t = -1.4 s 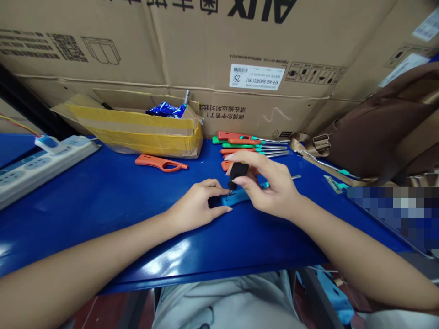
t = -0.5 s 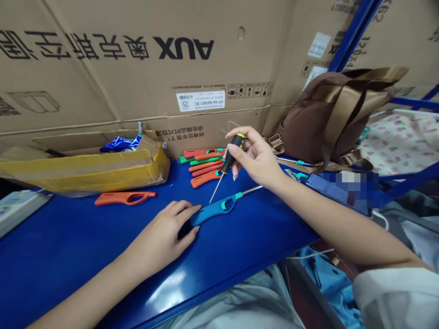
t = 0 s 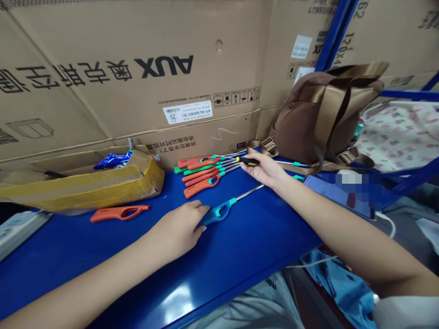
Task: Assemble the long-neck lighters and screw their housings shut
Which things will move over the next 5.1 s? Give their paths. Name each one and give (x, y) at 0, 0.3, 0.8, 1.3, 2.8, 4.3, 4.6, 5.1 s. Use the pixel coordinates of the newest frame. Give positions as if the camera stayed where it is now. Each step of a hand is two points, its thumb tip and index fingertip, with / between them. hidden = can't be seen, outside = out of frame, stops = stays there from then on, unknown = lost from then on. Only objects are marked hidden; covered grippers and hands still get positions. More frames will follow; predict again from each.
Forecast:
blue long-neck lighter: (219, 212) (209, 185) (208, 156) (211, 157) (204, 161) stops
black and yellow screwdriver: (244, 162) (249, 153) (251, 153) (253, 151) (259, 172) (257, 175) stops
orange lighter housing half: (119, 213) (119, 213) (119, 213) (119, 213) (116, 219) (194, 220) (196, 219) (198, 211)
orange lighter housing half: (119, 217) hidden hidden hidden (114, 224) (193, 226) (195, 225) (195, 223)
left hand: (202, 226)/(211, 215) (191, 194)/(199, 186) (192, 162)/(197, 158) (197, 161)/(202, 160) (111, 229)/(126, 214) (182, 236)/(189, 217) (185, 234)/(189, 214) (185, 232)/(185, 205)
right hand: (241, 156)/(248, 154) (245, 151)/(251, 148) (246, 149)/(251, 149) (247, 149)/(251, 149) (253, 162)/(255, 165) (203, 227)/(201, 221) (203, 225)/(203, 218) (202, 203)/(205, 211)

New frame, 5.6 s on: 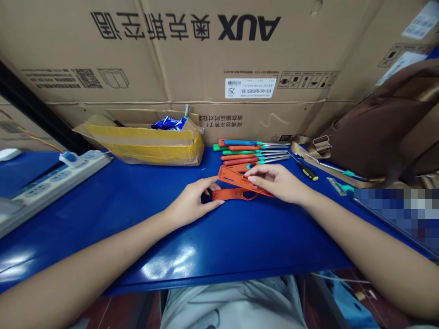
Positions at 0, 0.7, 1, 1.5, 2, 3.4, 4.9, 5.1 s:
orange lighter housing half: (241, 181) (237, 219) (237, 215) (235, 210) (233, 206) (237, 201) stops
orange lighter housing half: (232, 194) (230, 193) (229, 193) (232, 192) (230, 190) (225, 184) stops
left hand: (223, 201)/(226, 182) (222, 200)/(225, 188) (222, 200)/(225, 191) (225, 209)/(233, 201) (220, 202)/(228, 198) (222, 202)/(233, 195) (224, 210)/(232, 195) (223, 209)/(230, 195)
right hand: (247, 179)/(243, 180) (242, 214)/(245, 213) (243, 209)/(246, 207) (243, 202)/(243, 201) (242, 200)/(242, 196) (253, 179)/(252, 178) unknown

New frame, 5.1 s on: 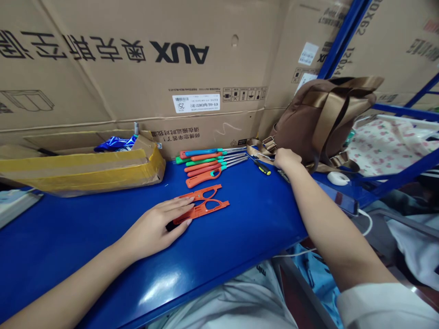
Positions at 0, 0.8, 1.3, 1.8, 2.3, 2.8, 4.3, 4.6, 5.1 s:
orange lighter housing half: (201, 210) (189, 212) (190, 211) (187, 213) stops
metal lighter neck with wires: hidden (242, 153) (211, 180) (206, 189) (198, 199) (197, 211) (201, 199) (203, 205) (208, 203)
left hand: (190, 223)/(196, 206) (180, 222)/(188, 211) (183, 221)/(194, 214) (179, 206)/(174, 193) (175, 205)/(185, 198) (191, 220)/(194, 212) (182, 204)/(183, 198) (182, 208)/(186, 201) (184, 213)/(185, 207)

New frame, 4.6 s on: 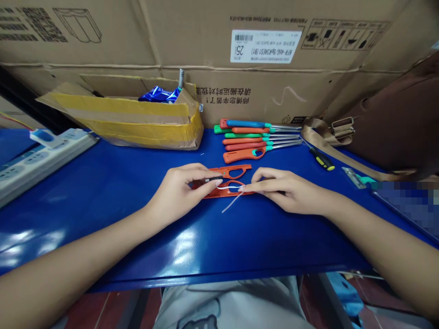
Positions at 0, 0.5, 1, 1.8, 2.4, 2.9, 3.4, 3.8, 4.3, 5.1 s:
orange lighter housing half: (225, 191) (225, 191) (225, 191) (225, 191) (225, 191) (225, 191) (225, 191) (225, 191) (230, 196) (222, 200)
metal lighter neck with wires: (251, 188) (257, 187) (255, 186) (259, 186) (259, 188) (259, 191) (258, 191) (258, 191) (259, 194) (244, 198)
left hand: (220, 183)/(224, 177) (221, 189)/(222, 183) (218, 184)/(225, 180) (219, 186)/(226, 180) (219, 187)/(226, 184) (219, 188)/(226, 186) (220, 189)/(227, 185) (220, 188)/(226, 185) (221, 192)/(229, 190) (220, 194)/(230, 190)
right hand: (262, 191)/(241, 192) (260, 192)/(250, 188) (266, 191)/(244, 191) (260, 189)/(248, 177) (260, 192)/(253, 191) (262, 194)/(254, 194) (261, 192)/(256, 196) (261, 190)/(256, 192) (253, 193)/(258, 196) (244, 200)/(240, 195)

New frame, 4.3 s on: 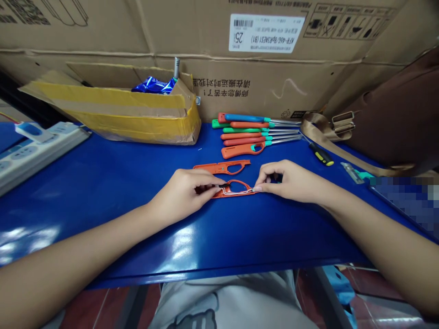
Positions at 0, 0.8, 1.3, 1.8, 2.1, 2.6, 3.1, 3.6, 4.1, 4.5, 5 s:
metal lighter neck with wires: (257, 190) (243, 194) (245, 198) (244, 198) (246, 200) (256, 198) (266, 195) (260, 196) (258, 195) (257, 195) (241, 198)
left hand: (219, 188)/(227, 186) (218, 189)/(228, 186) (220, 190)/(230, 190) (221, 189)/(230, 188) (222, 190)/(230, 188) (222, 191)/(230, 189) (224, 193)/(230, 190) (226, 198)/(232, 192) (225, 199)/(232, 190) (225, 198)/(233, 187) (228, 204)/(236, 188)
right hand: (252, 189)/(257, 191) (242, 196)/(238, 191) (238, 200)/(236, 199) (240, 200)/(234, 199) (235, 202)/(238, 200) (243, 208)/(244, 210) (259, 190)/(264, 190) (251, 198)/(263, 197) (252, 201)/(260, 196) (251, 197)/(257, 192) (241, 195)/(233, 190)

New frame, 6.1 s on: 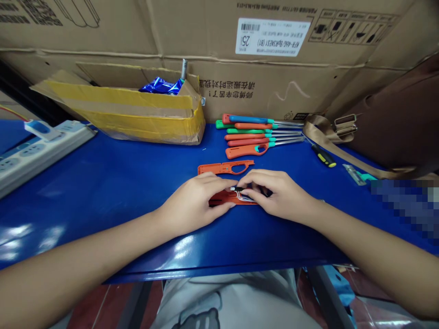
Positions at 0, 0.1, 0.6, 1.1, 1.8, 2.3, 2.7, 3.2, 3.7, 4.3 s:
orange lighter housing half: (230, 198) (230, 198) (229, 199) (230, 199) (241, 195) (240, 193) (238, 191) (239, 193) (237, 193) (239, 188)
metal lighter neck with wires: (246, 196) (246, 197) (244, 199) (240, 200) (271, 196) (266, 197) (269, 192) (265, 195) (264, 194) (261, 188)
left hand: (234, 202)/(242, 187) (232, 202)/(241, 185) (231, 205)/(237, 182) (233, 205)/(240, 188) (229, 202)/(241, 190) (229, 199)/(240, 186) (228, 197)/(238, 186) (232, 199)/(240, 190) (228, 200)/(237, 190) (228, 195)/(238, 186)
right hand: (245, 191)/(238, 190) (246, 191)/(235, 189) (244, 194)/(234, 193) (246, 198)/(237, 198) (277, 198)/(267, 201) (273, 197)/(271, 206) (265, 192)/(261, 196) (265, 195)/(267, 197) (259, 196)/(266, 197) (258, 187)/(265, 188)

